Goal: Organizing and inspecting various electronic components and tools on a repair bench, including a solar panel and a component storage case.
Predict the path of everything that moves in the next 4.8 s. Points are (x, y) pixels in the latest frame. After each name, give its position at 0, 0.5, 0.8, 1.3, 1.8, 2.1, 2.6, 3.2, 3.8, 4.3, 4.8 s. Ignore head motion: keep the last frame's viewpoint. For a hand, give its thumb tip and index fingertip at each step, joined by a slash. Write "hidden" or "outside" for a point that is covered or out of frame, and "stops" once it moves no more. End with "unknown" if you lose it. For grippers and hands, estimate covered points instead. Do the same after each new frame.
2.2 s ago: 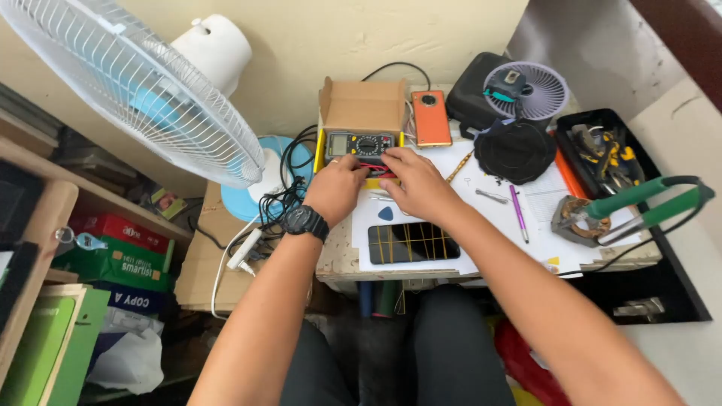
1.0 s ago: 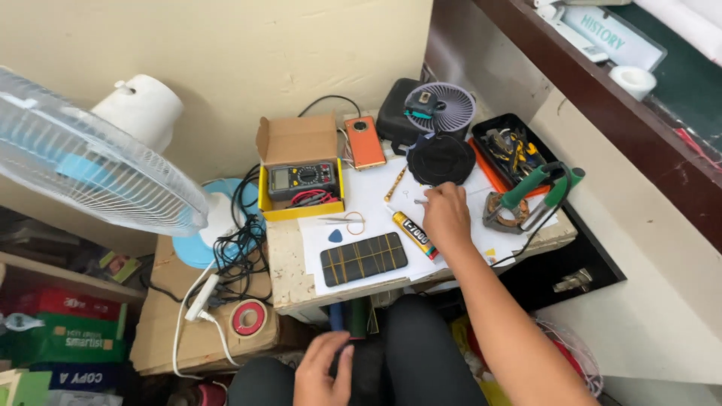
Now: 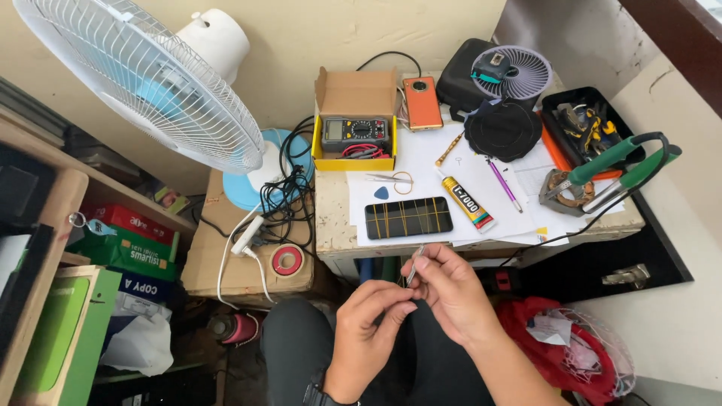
small silver metal tool: (414, 268) (393, 280) (426, 290) (641, 51) hidden hidden hidden hidden hidden hidden hidden
black power plug with cord: hidden hidden hidden hidden hidden hidden hidden (271, 232) (267, 235) (267, 225) (357, 306)
left hand: (412, 303)/(415, 293) (402, 289)/(385, 278) (430, 300)/(420, 284) (457, 301)/(457, 294) unknown
right hand: (417, 261)/(418, 263) (404, 281)/(391, 278) (438, 290)/(427, 286) (657, 68)/(641, 59) (634, 69)/(634, 50) (413, 252)/(402, 245) (290, 254)/(276, 250) (272, 232)/(276, 228) (270, 232)/(276, 228) (272, 227)/(280, 226) (363, 316)/(357, 301)

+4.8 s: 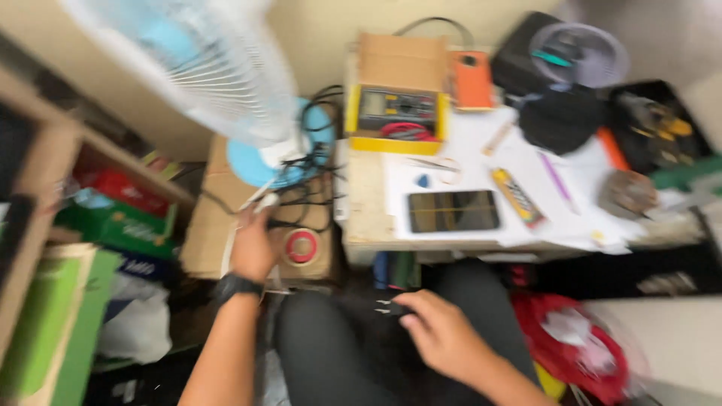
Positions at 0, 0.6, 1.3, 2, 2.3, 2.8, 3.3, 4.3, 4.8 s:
black power plug with cord: (396, 308) (436, 280) (499, 274) (706, 344) outside (605, 360) (579, 329) hidden hidden
left hand: (278, 233)/(272, 208) (390, 318)/(387, 315) (450, 292)/(455, 275) outside/(619, 378) (572, 385)/(567, 392) (581, 396)/(575, 394) (586, 393)/(583, 390) (561, 359)/(566, 354) (468, 316)/(481, 303)
right hand: (404, 320)/(396, 302) (428, 294)/(426, 281) (509, 280)/(495, 268) (717, 367)/(703, 337) outside (608, 370)/(609, 355) (574, 335)/(577, 331) (535, 336)/(528, 322) (487, 369)/(483, 322)

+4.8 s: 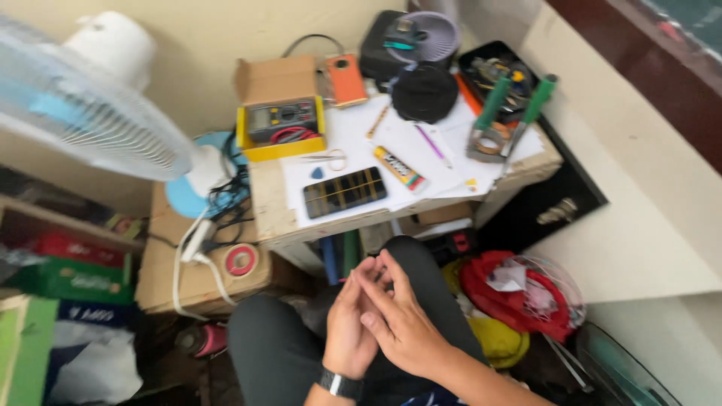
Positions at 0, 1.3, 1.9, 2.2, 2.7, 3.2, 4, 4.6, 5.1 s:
left hand: (357, 274)/(372, 261) (295, 261)/(333, 289) (283, 264)/(318, 291) (257, 272)/(331, 272) (293, 269)/(346, 252) (338, 288)/(319, 253) (367, 330)/(346, 261) (319, 277)/(319, 224) (311, 273)/(314, 261)
right hand: (368, 312)/(360, 273) (329, 317)/(312, 274) (312, 321)/(295, 279) (341, 301)/(327, 311) (311, 341)/(311, 282) (360, 267)/(331, 247) (384, 208)/(348, 187) (368, 262)/(312, 233) (325, 299)/(313, 272)

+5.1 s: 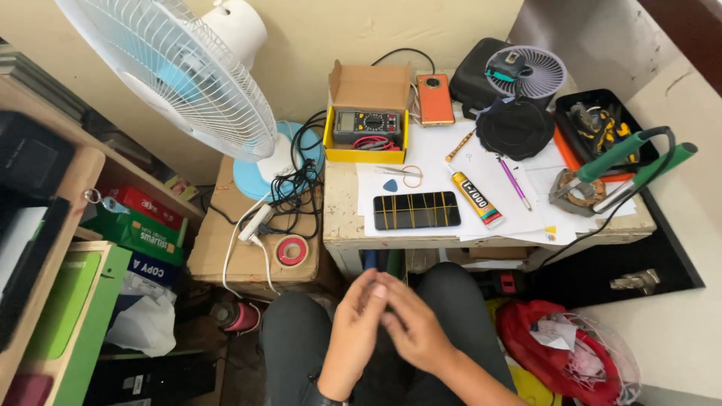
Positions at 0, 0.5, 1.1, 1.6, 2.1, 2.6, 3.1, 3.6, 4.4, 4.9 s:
loose tan rubber band: (412, 177) (412, 177) (412, 177) (412, 177) (410, 176) (427, 160) (412, 157) (418, 156) stops
left hand: (380, 288)/(377, 274) (381, 309)/(383, 302) (383, 309)/(384, 304) (384, 309)/(385, 305) (384, 306)/(380, 303) (385, 308)/(382, 306) (384, 305)/(383, 301) (361, 198)/(364, 192) (374, 203)/(379, 195) (387, 215)/(383, 195)
right hand: (384, 315)/(377, 286) (394, 300)/(388, 296) (395, 300)/(388, 295) (401, 265)/(393, 260) (427, 177)/(411, 172) (426, 150)/(421, 145) (426, 159)/(420, 153) (411, 228)/(415, 200) (410, 229)/(415, 204) (404, 226)/(408, 198)

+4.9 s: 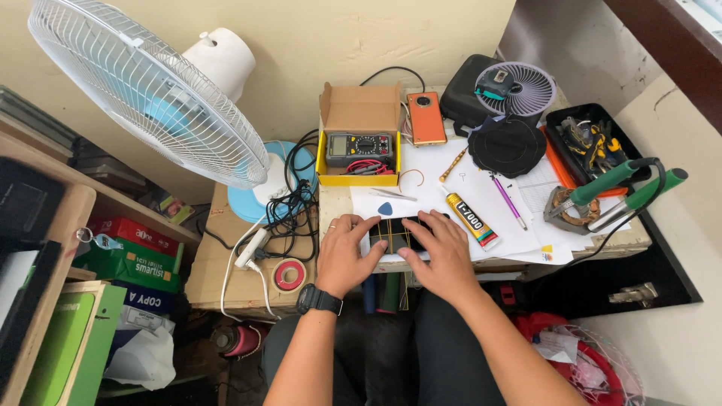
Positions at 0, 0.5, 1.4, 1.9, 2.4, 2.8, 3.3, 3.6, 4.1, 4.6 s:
left hand: (383, 242)/(379, 221) (381, 244)/(378, 220) (381, 244)/(379, 220) (382, 245)/(380, 220) (383, 243)/(387, 220) (381, 244)/(391, 220) (381, 243)/(382, 216) (359, 224)/(370, 221) (362, 226)/(369, 227) (364, 227)/(369, 228)
right hand: (401, 251)/(404, 222) (395, 253)/(395, 227) (397, 253)/(395, 231) (393, 255)/(399, 221) (402, 255)/(406, 219) (402, 255)/(403, 221) (402, 257)/(404, 221) (412, 243)/(419, 218) (414, 242)/(417, 225) (420, 240)/(416, 227)

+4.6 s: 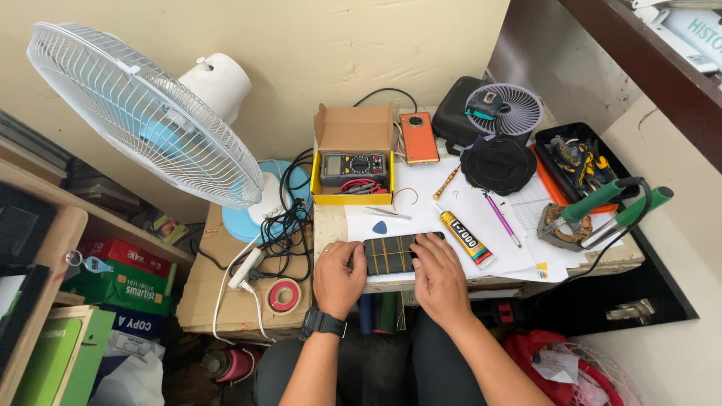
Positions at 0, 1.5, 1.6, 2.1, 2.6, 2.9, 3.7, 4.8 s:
right hand: (414, 258)/(411, 245) (420, 255)/(414, 241) (419, 255)/(414, 242) (416, 255)/(412, 243) (465, 205)/(461, 205) (465, 196)/(459, 200) (457, 194)/(451, 198) (518, 280)/(511, 281)

